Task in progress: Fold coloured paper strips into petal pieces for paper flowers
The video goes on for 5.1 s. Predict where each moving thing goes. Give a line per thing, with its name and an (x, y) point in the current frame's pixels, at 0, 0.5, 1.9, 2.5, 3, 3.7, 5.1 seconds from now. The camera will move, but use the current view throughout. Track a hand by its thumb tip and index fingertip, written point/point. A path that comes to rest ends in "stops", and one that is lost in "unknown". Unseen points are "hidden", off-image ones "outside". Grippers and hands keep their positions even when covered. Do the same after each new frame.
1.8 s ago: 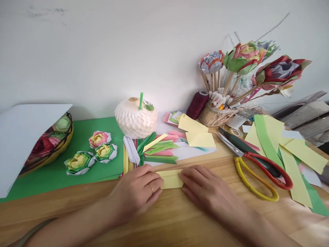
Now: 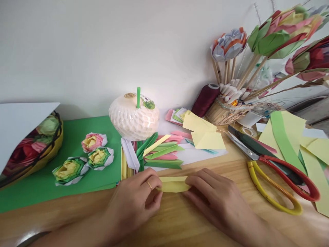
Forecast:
left hand: (156, 185)/(160, 191) (159, 186)/(166, 189) (154, 179)/(154, 188) (157, 181)/(161, 191) (160, 192)/(162, 200) (157, 188)/(159, 198) (172, 219)/(172, 195)
right hand: (188, 188)/(187, 190) (187, 189)/(181, 188) (186, 180)/(186, 191) (186, 184)/(186, 194) (187, 185)/(185, 191) (188, 184)/(187, 192) (190, 184)/(186, 190)

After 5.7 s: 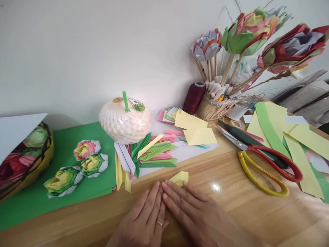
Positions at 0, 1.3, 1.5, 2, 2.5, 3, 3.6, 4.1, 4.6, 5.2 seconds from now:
yellow paper strip: (172, 183) (168, 185) (168, 185) (169, 185) (166, 187) (166, 185) (165, 185) (166, 185) (160, 187) (170, 189)
left hand: (167, 214)/(165, 197) (161, 217)/(169, 199) (161, 216)/(170, 199) (158, 218)/(168, 200) (158, 210)/(162, 203) (153, 188)/(156, 195) (148, 182)/(151, 185) (154, 184)/(156, 192) (156, 186)/(155, 194) (149, 197)/(157, 198)
right hand: outside/(162, 196) (183, 178)/(185, 185) (183, 178)/(185, 184) (181, 177)/(188, 179) (182, 193)/(184, 195) (179, 178)/(180, 186) (180, 177)/(178, 182) (180, 179)/(181, 186) (166, 189)/(165, 195) (181, 190)/(190, 195)

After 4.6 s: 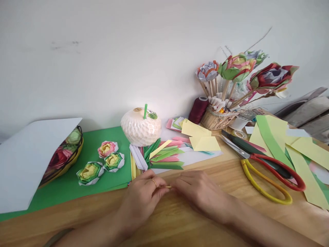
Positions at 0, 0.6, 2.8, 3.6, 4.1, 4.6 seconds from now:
yellow paper strip: (168, 187) (178, 188) (161, 147) stops
light green paper strip: hidden hidden hidden (182, 113) (190, 99) (197, 117)
light green paper rectangle: hidden hidden hidden hidden (189, 103) (178, 132)
left hand: (166, 182)/(165, 190) (161, 189)/(167, 193) unknown
right hand: (174, 186)/(173, 193) (188, 186)/(196, 193) (178, 127)/(178, 129) (183, 111)/(186, 107) (193, 102)/(191, 100) (202, 115)/(198, 117)

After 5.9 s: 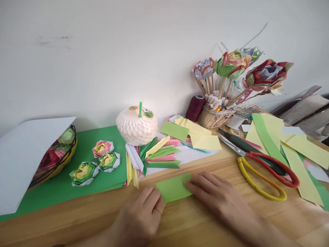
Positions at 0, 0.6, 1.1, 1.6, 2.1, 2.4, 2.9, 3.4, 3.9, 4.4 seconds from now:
light green paper strip: (175, 188) (176, 184) (174, 186) (173, 186) (173, 186) (172, 186) (178, 182) (175, 179) (172, 184) (171, 183)
left hand: (161, 199)/(161, 204) (161, 185)/(168, 179) (156, 187)/(161, 192) (153, 188)/(157, 198) (154, 186)/(158, 198) (154, 186)/(159, 199) (169, 193)/(177, 188) (170, 197)/(175, 188) (163, 206)/(165, 191) (161, 210)/(160, 195)
right hand: (197, 191)/(186, 189) (189, 178)/(187, 175) (188, 176)/(193, 176) (187, 175)/(193, 178) (186, 175)/(192, 177) (186, 175)/(193, 177) (187, 170)/(192, 178) (178, 228)/(169, 187) (192, 205)/(183, 176) outside/(159, 197)

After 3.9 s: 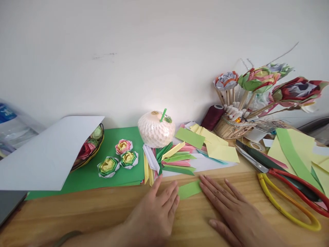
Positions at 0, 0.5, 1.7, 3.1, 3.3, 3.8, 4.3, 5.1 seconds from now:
light green paper strip: (187, 191) (186, 189) (187, 188) (195, 196) (195, 196) (195, 196) (195, 196) (191, 193)
left hand: (179, 210)/(180, 197) (176, 215)/(175, 199) (172, 215)/(175, 198) (176, 208)/(180, 194) stops
right hand: (207, 216)/(199, 184) outside/(176, 201) (204, 187)/(197, 167) (188, 173)/(181, 169) (190, 173)/(186, 174) (190, 176)/(189, 179) (203, 171)/(198, 173) (197, 199)/(193, 191)

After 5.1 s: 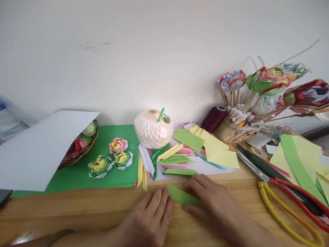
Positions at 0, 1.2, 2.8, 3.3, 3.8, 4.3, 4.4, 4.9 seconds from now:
light green paper strip: (186, 198) (178, 199) (167, 216) (172, 217) (171, 208) (170, 217) (173, 212) (181, 191)
folded green paper petal: (180, 172) (180, 172) (180, 172) (180, 176) (179, 156) stops
left hand: (170, 213)/(172, 199) (166, 198)/(165, 200) (178, 216)/(175, 193) (188, 231)/(180, 201) (177, 218)/(183, 213) (177, 214)/(184, 200) (172, 210)/(179, 183) (170, 206)/(176, 211)
right hand: (191, 205)/(188, 196) (186, 202)/(183, 199) outside/(174, 246) (194, 175)/(188, 172) (183, 234)/(169, 224) (180, 230)/(176, 228) (180, 224)/(182, 226) (187, 203)/(192, 209)

